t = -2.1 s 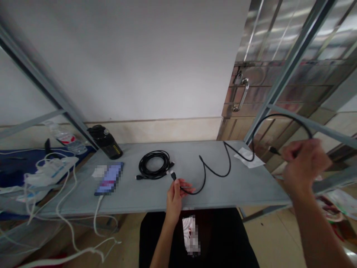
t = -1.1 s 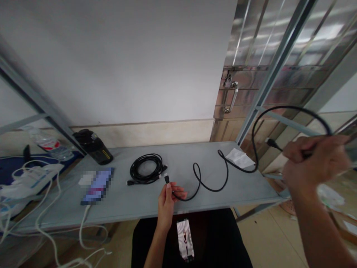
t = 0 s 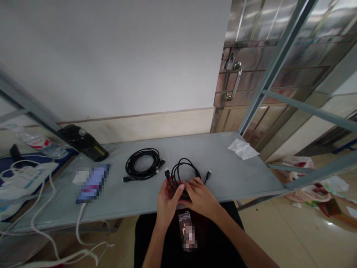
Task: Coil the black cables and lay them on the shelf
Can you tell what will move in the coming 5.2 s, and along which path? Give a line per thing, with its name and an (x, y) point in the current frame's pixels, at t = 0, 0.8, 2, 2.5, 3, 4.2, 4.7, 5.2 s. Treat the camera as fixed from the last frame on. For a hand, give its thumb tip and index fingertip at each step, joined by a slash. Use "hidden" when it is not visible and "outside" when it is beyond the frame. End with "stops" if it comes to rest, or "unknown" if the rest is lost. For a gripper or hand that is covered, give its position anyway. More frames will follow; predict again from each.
black cable: (185, 176) (179, 181) (141, 161) (141, 161) (191, 167) stops
left hand: (182, 184)/(178, 180) (171, 180)/(172, 177) (136, 167)/(133, 168) (137, 166)/(127, 159) (187, 174)/(178, 162) (159, 177)/(161, 180) stops
right hand: (179, 199)/(180, 187) (190, 182)/(186, 182) (193, 176)/(192, 170) (192, 176)/(192, 171) (196, 173)/(206, 159) (197, 185)/(199, 170) (198, 185)/(199, 170) (196, 189)/(196, 175)

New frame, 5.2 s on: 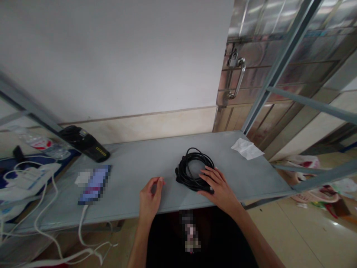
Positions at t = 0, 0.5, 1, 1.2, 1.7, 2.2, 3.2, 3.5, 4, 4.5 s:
black cable: (195, 169) (206, 159) (206, 159) (206, 159) (206, 159) (206, 156) (221, 134) (223, 134) (227, 132) (262, 96)
left hand: (162, 179)/(164, 182) (162, 179)/(163, 182) (161, 179)/(163, 183) (161, 179)/(163, 183) (161, 179)/(163, 182) (158, 179)/(161, 184) (155, 181)/(159, 186) stops
right hand: (199, 191)/(198, 176) (211, 175)/(211, 165) (210, 176)/(211, 165) (210, 176)/(211, 165) (207, 177)/(209, 164) (201, 173)/(203, 167) (226, 127)/(230, 139) (226, 128)/(229, 139) (222, 121)/(224, 127) (287, 59)/(269, 82)

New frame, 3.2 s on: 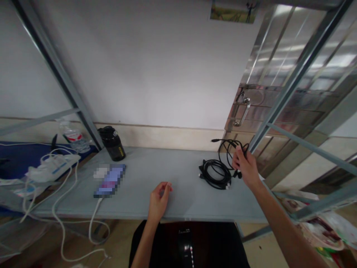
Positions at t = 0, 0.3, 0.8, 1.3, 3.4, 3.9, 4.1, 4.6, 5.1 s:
black cable: (231, 153) (234, 153) (236, 152) (264, 130) (213, 204) (186, 211) (194, 207) (177, 191) (161, 178)
left hand: (170, 184)/(171, 190) (170, 184)/(171, 190) (170, 184)/(171, 190) (170, 184)/(171, 190) (138, 198)/(144, 191) (179, 207)/(182, 204) (185, 203)/(186, 203) (172, 188)/(163, 184) (155, 180)/(146, 177)
right hand: (237, 147)/(238, 158) (237, 147)/(238, 157) (234, 142)/(233, 148) (278, 115)/(269, 123) unknown

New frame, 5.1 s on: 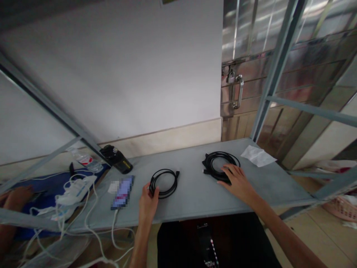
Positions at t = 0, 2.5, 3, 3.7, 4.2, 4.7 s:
black cable: (222, 165) (210, 221) (216, 211) (198, 233) (199, 225) (167, 177)
left hand: (158, 186)/(152, 184) (114, 227)/(131, 218) (133, 228)/(140, 214) (175, 233)/(187, 227) (189, 239)/(190, 249) (167, 191)/(166, 199)

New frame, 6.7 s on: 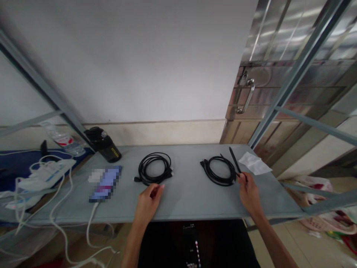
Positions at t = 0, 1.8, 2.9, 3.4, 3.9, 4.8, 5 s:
black cable: (235, 162) (186, 225) (211, 203) (188, 196) (175, 213) (153, 163) (155, 166)
left hand: (164, 186)/(161, 191) (178, 222)/(182, 214) (74, 209)/(92, 196) (157, 219)/(162, 209) (158, 228)/(171, 231) (147, 167)/(148, 173) (152, 171)/(151, 176)
right hand: (240, 176)/(237, 176) (205, 249)/(192, 240) unknown

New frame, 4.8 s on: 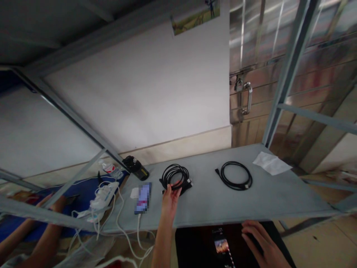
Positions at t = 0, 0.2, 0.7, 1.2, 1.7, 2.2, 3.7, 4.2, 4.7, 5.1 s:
black cable: (235, 176) (235, 176) (235, 176) (235, 176) (237, 181) (238, 181) (226, 206) (237, 231) (238, 208) (216, 215)
left hand: (171, 182)/(173, 186) (176, 184)/(176, 189) (175, 187)/(175, 193) (174, 188)/(173, 191) (189, 199)/(191, 206) (190, 200)/(191, 207) (178, 211)/(180, 206) (125, 224)/(127, 220) (157, 218)/(158, 214) (202, 212)/(206, 205)
right hand: (247, 239)/(243, 232) (252, 237)/(248, 230) (234, 193)/(233, 184) (233, 191)/(233, 187) (232, 192)/(236, 193) (233, 191)/(236, 193) (281, 205)/(269, 206) unknown

